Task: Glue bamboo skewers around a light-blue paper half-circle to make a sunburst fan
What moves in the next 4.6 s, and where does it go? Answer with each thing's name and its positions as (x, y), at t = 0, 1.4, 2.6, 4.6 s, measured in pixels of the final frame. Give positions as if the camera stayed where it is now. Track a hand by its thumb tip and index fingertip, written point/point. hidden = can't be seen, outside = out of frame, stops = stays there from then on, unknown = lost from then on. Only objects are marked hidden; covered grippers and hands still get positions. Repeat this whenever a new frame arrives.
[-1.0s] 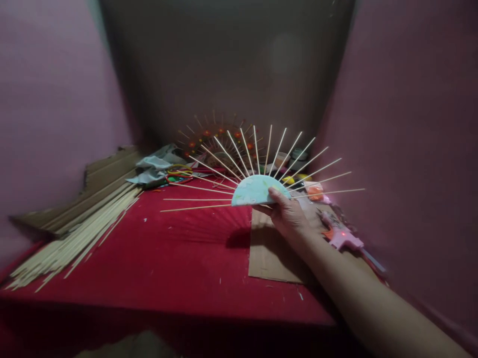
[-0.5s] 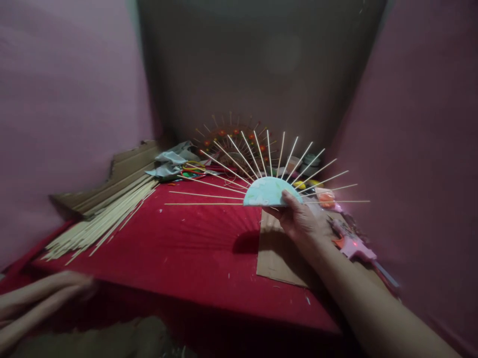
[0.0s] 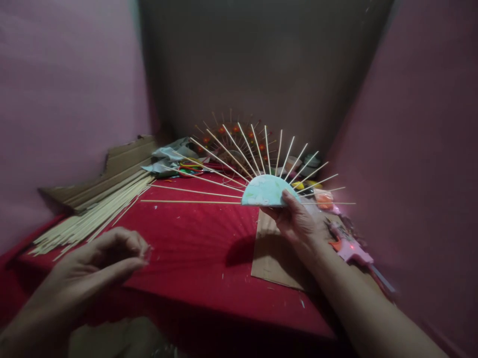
light-blue half-circle fan with skewers: (269, 191) (256, 201) (243, 219) (243, 219)
right hand: (281, 190)/(280, 183) (268, 197)/(269, 195) (219, 245)/(217, 250) (235, 234)/(243, 240)

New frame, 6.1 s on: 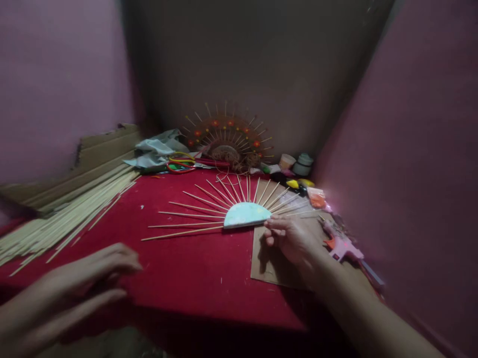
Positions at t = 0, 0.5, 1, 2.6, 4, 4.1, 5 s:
light-blue half-circle fan with skewers: (246, 214) (254, 213) (255, 225) (246, 190) (251, 195) (252, 193) (247, 196)
right hand: (264, 219)/(269, 222) (272, 210)/(274, 215) unknown

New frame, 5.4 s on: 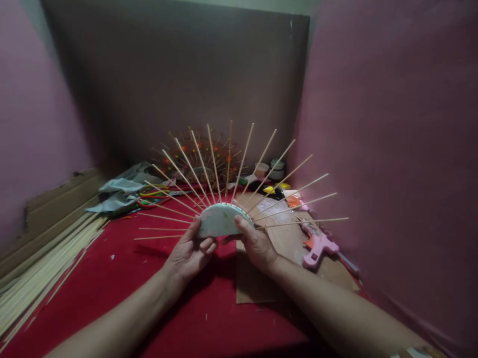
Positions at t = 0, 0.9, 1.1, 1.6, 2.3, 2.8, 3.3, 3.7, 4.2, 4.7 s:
light-blue half-circle fan with skewers: (223, 220) (226, 217) (230, 213) (226, 214) (221, 220) (197, 225) (197, 236) stops
bundle of jute twine: hidden hidden hidden hidden hidden (213, 187) (213, 187) (213, 187) (215, 187) (215, 177)
left hand: (200, 221)/(207, 221) (203, 221)/(208, 220) (212, 229)/(214, 225) (212, 236)/(223, 226) (215, 227)/(217, 228) (186, 228)/(184, 227) (205, 249)/(198, 256) (238, 249)/(234, 249) (236, 259)/(231, 258) (237, 259)/(232, 258)
right hand: (235, 217)/(231, 200) (235, 216)/(234, 203) (239, 213)/(238, 207) (242, 209)/(235, 206) (232, 219)/(230, 221) (215, 256)/(217, 255) (224, 191)/(236, 197) (224, 174)/(229, 179) (209, 188)/(211, 184) (214, 171)/(216, 170)

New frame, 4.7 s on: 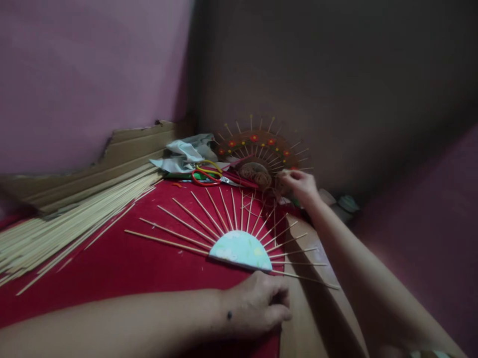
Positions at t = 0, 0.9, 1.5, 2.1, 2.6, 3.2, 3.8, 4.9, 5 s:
bundle of jute twine: (281, 185) hidden hidden (435, 283) (375, 243) (316, 248) (307, 238) (320, 244) (320, 243)
left hand: (287, 319)/(283, 315) (305, 258)/(296, 212) (331, 249)/(336, 271) (164, 191)/(167, 192) (111, 170)/(109, 176) (271, 350)/(271, 355) (282, 347)/outside (295, 352)/(287, 353) (284, 345)/(275, 339)

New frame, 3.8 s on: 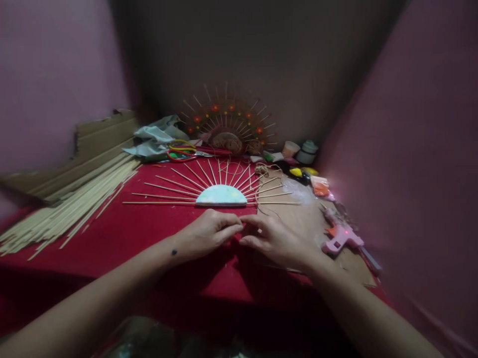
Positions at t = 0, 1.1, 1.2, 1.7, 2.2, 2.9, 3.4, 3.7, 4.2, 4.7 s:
light-blue half-circle fan with skewers: (221, 196) (221, 196) (221, 196) (221, 196) (221, 196) (223, 195) (226, 195) (222, 181) (215, 169) (219, 174)
pink hot glue gun: (341, 235) (341, 235) (341, 235) (341, 235) (341, 235) (341, 235) (341, 230) (338, 231) (315, 186) (275, 191)
bundle of jute twine: (262, 171) (271, 171) (272, 171) (267, 170) (254, 172) (250, 162) stops
left hand: (245, 228)/(240, 243) (240, 215)/(240, 221) (233, 213)/(232, 217) (129, 133)/(130, 130) (162, 134)/(168, 135) (212, 206)/(215, 185) (218, 204)/(219, 188) (213, 190)/(214, 177) (209, 179)/(208, 167) (211, 182)/(210, 172)
right hand: (244, 238)/(236, 230) (243, 229)/(243, 237) (244, 232)/(242, 239) (273, 190)/(269, 196) (261, 179)/(251, 174) (353, 249)/(359, 249) (330, 234)/(334, 253) (337, 241)/(340, 254) (302, 209)/(303, 182) (261, 213)/(258, 185)

